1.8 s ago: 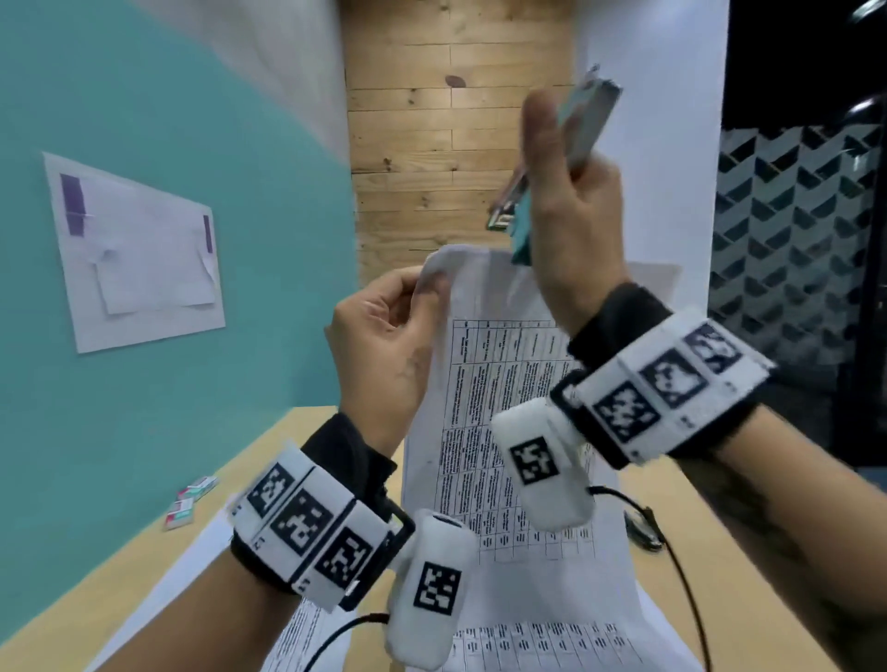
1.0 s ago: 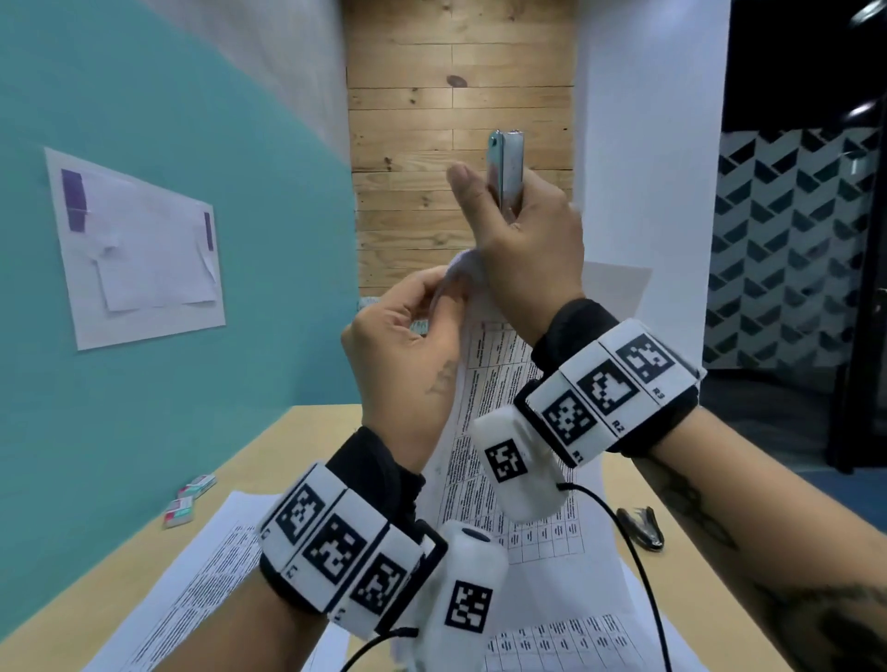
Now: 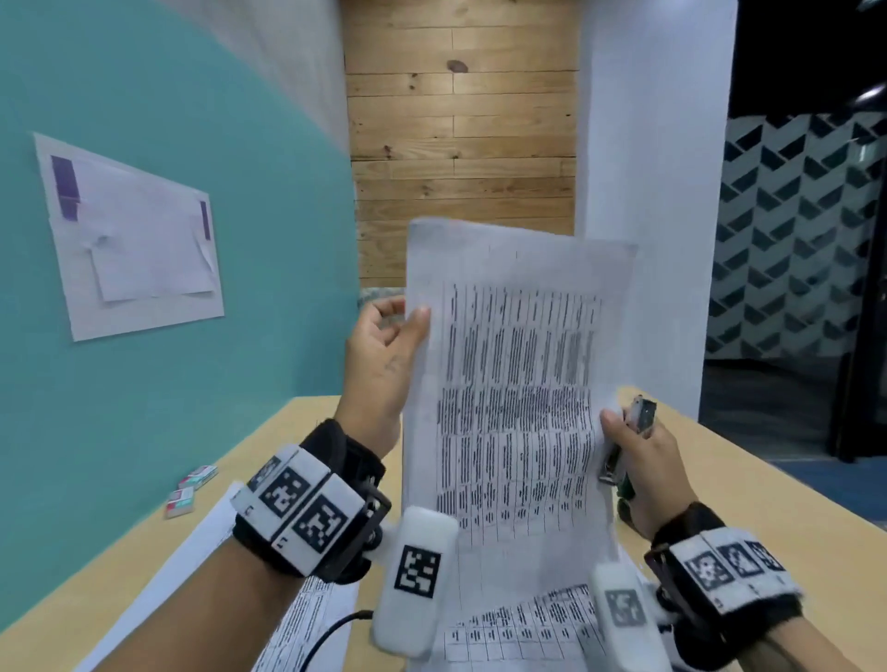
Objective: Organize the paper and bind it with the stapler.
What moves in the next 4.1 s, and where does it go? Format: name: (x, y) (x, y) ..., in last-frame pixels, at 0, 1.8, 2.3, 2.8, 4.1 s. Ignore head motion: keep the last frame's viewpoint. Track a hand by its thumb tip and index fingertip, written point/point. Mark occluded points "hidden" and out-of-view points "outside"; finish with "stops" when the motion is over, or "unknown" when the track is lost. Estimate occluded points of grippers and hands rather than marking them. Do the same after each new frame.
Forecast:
teal and silver stapler: (629, 441) (548, 504) (532, 539) (529, 541) (544, 532)
unlabeled set of printed sheets: (513, 413) (217, 584) stops
unlabeled set of printed sheets: (520, 630) (520, 630) (520, 630) (501, 576) (515, 563)
left hand: (425, 306)/(420, 306) (348, 441)/(330, 464) unknown
right hand: (599, 408)/(619, 431) (511, 529)/(537, 530) (519, 567)/(544, 544) (513, 566)/(544, 545) (522, 552)/(552, 548)

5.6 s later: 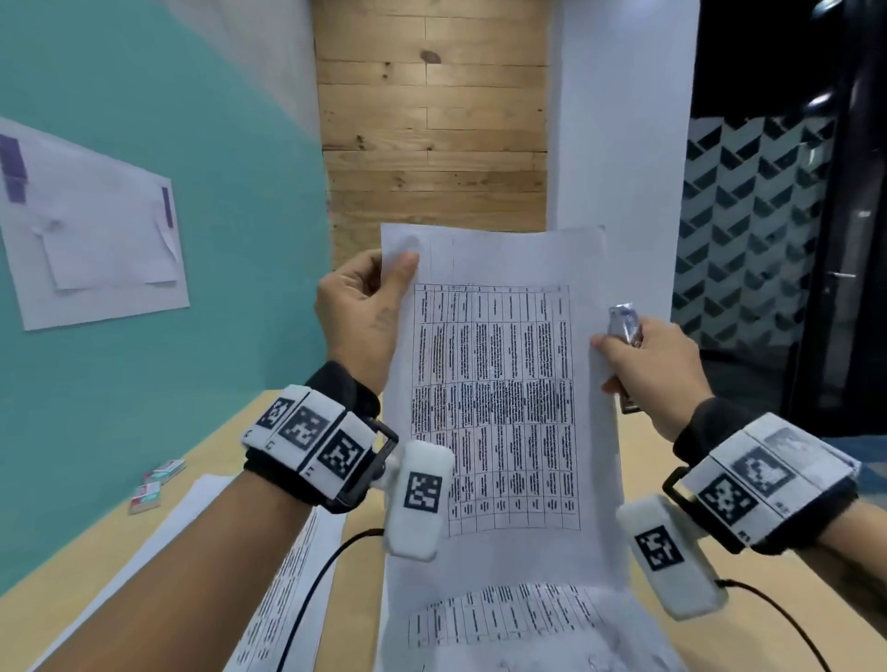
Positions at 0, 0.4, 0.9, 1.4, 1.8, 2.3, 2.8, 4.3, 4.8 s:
teal and silver stapler: (626, 349) (586, 163) (493, 153) (482, 148) (745, 253) (669, 376) (588, 352) (370, 544) (547, 490)
unlabeled set of printed sheets: (496, 405) (500, 408) (490, 404) (480, 401) (492, 403) (500, 399) (465, 386) (225, 585) (217, 547)
left hand: (421, 242)/(426, 259) (453, 252)/(453, 258) (455, 250)/(454, 253) (453, 243)/(449, 248) (456, 261)/(446, 260) (436, 241)/(428, 234) (390, 327)/(397, 320) (166, 543)/(142, 539) (402, 458)/(398, 461)
right hand: (600, 331)/(604, 348) (592, 94)/(587, 121) (474, 103)/(481, 142) (428, 121)/(457, 167) (724, 192)/(738, 207) (644, 318)/(633, 331) (555, 321)/(573, 324) (323, 539)/(340, 555) (531, 514)/(553, 514)

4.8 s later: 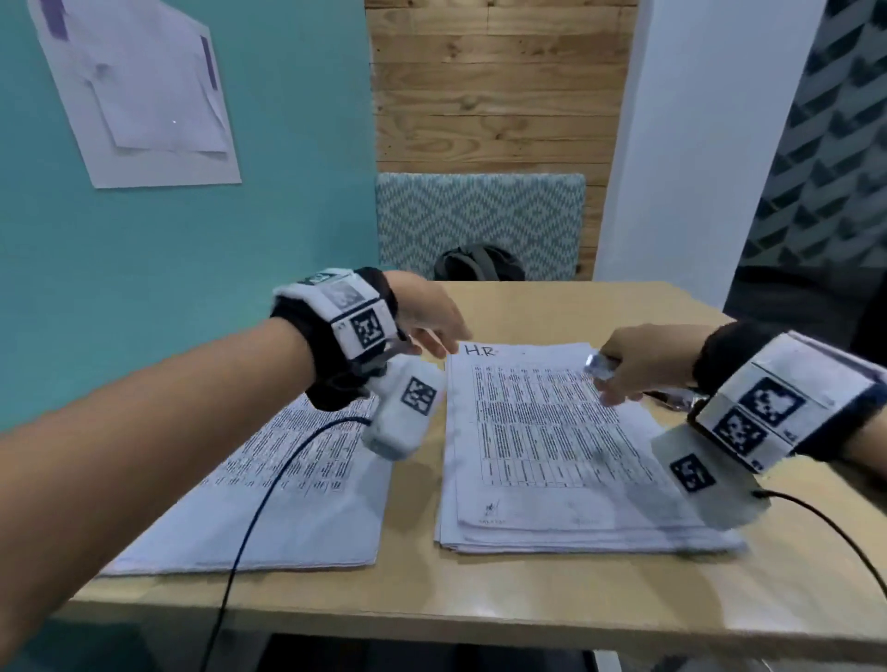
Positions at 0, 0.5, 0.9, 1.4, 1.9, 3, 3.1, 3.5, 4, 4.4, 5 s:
teal and silver stapler: (617, 374) (638, 411) (645, 414) (649, 416) (649, 417) (753, 232) (748, 278) (712, 305) (725, 316) (741, 312) outside
printed sheets marked H.R in black: (547, 432) (547, 432) (565, 421) (570, 423) (565, 420) (614, 193) (614, 236) (630, 250) (635, 248) (644, 246) (707, 202)
left hand: (465, 336)/(459, 340) (497, 384)/(459, 382) (485, 393)/(457, 390) (499, 398)/(472, 390) (496, 377)/(475, 371) (535, 178)/(530, 181) (535, 219)/(531, 214) (532, 217)/(531, 216) (527, 224)/(527, 218) (502, 61)/(508, 76) outside/(581, 6)
right hand: (596, 396)/(621, 397) (609, 440)/(651, 420) (613, 446)/(648, 426) (615, 448)/(647, 429) (614, 447)/(650, 427) (721, 201)/(736, 223) (709, 252)/(733, 274) (676, 276)/(687, 287) (691, 280)/(701, 299) (703, 271)/(714, 285) outside

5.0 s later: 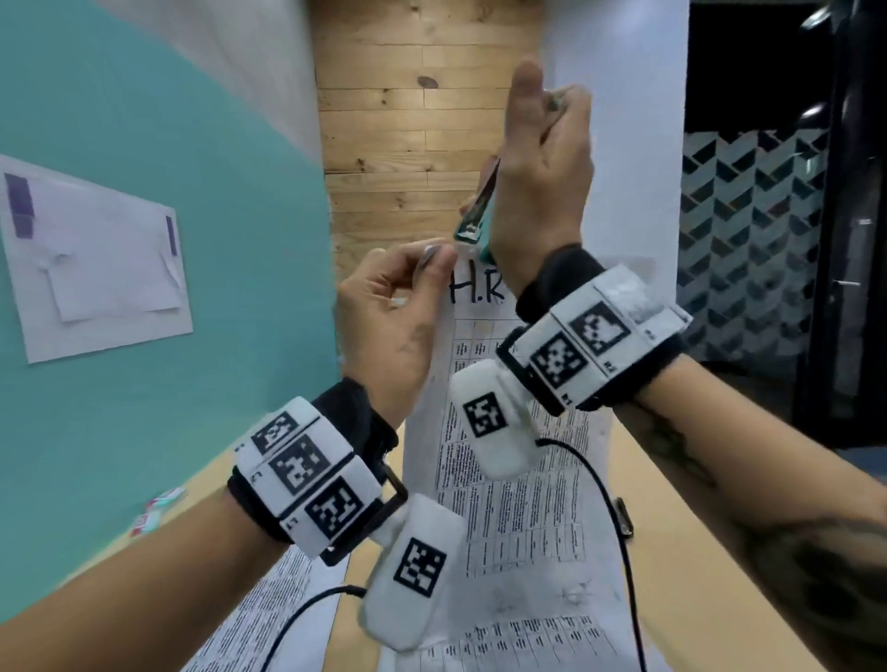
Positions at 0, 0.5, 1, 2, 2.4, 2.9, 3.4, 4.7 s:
teal and silver stapler: (496, 191) (476, 164) (485, 194) (621, 456) (543, 459) (353, 554) (357, 587) (585, 620)
printed sheets marked H.R in black: (516, 450) (497, 462) (496, 456) (496, 433) (374, 444) (177, 611) (185, 644) (230, 569)
left hand: (452, 242)/(454, 243) (445, 248)/(442, 242) (431, 250)/(429, 260) (428, 381)/(423, 370) (320, 399)/(329, 403) (139, 563)/(137, 583) (143, 597)/(129, 611) (431, 577)/(395, 564)
right hand: (518, 60)/(523, 114) (423, 113)/(456, 186) (471, 91)/(491, 143) (588, 408)/(595, 429) (492, 432)/(507, 446) (314, 561)/(326, 564) (322, 596)/(326, 602) (589, 654)/(611, 640)

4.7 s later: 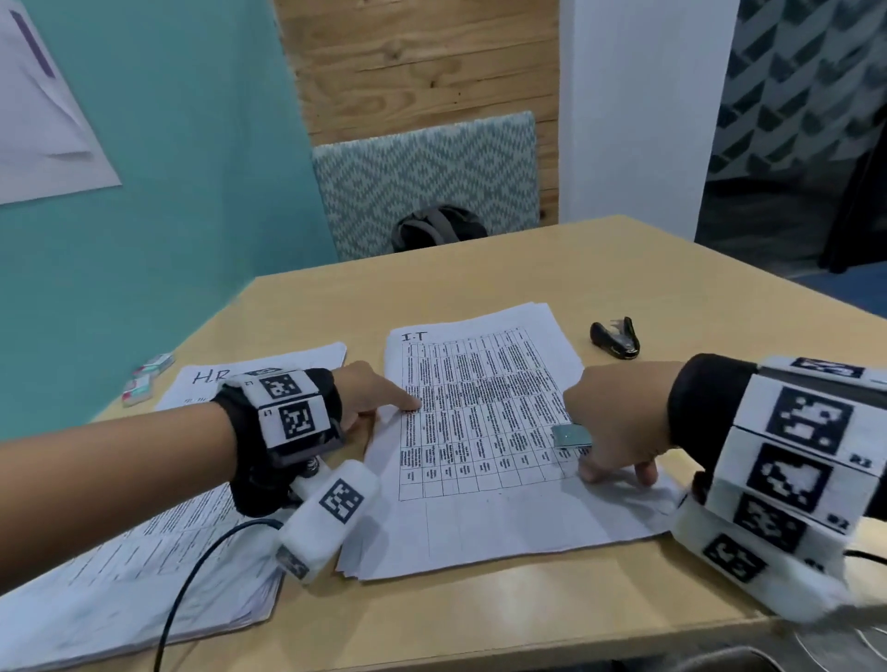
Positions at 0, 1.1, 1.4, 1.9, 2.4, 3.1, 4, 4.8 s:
teal and silver stapler: (577, 438) (577, 424) (637, 270) (671, 283) (681, 290) (759, 178) outside (729, 71)
printed sheets marked I.T: (485, 416) (477, 392) (462, 259) (462, 249) (469, 253) (447, 193) (390, 142) (462, 218)
left hand: (420, 411)/(379, 402) (445, 384)/(447, 403) (407, 278)/(418, 259) (412, 311)/(411, 282) (382, 300)/(376, 271) outside outside outside
right hand: (580, 467)/(604, 454) (584, 461)/(605, 447) (576, 238)/(594, 264) (602, 237)/(607, 262) (616, 233)/(620, 264) (793, 13)/(755, 109) unknown

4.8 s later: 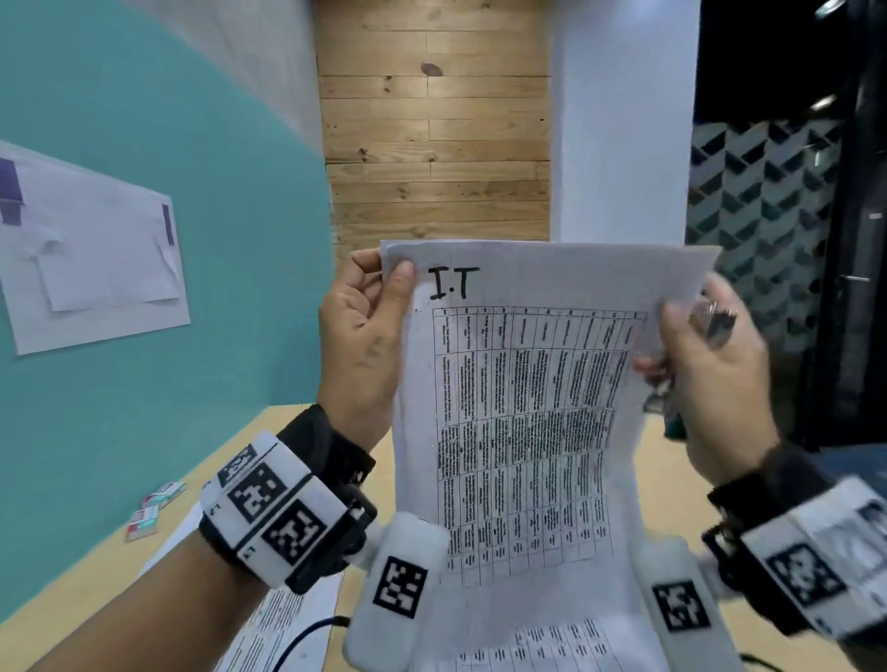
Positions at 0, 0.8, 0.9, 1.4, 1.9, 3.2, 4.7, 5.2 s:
teal and silver stapler: (693, 353) (541, 489) (490, 528) (365, 617) (390, 607) (597, 549) (657, 465) (611, 275)
printed sheets marked I.T: (527, 441) (331, 456) (258, 517) outside (187, 640) (237, 643) stops
printed sheets marked HR in red: (541, 647) (541, 647) (541, 647) (541, 647) (541, 647) (491, 602) (502, 436) (502, 444)
left hand: (408, 264)/(411, 262) (297, 420)/(309, 417) (251, 455)/(266, 461) (95, 648)/(109, 620) (98, 632)/(108, 610) (427, 586)/(411, 568) (426, 277)/(432, 279) (449, 274)/(459, 286)
right hand: (664, 291)/(686, 265) (471, 463)/(512, 486) (427, 524)/(471, 529) (311, 644)/(323, 644) (327, 633)/(342, 631) (563, 558)/(582, 566) (614, 441)/(622, 444) (613, 163)/(602, 228)

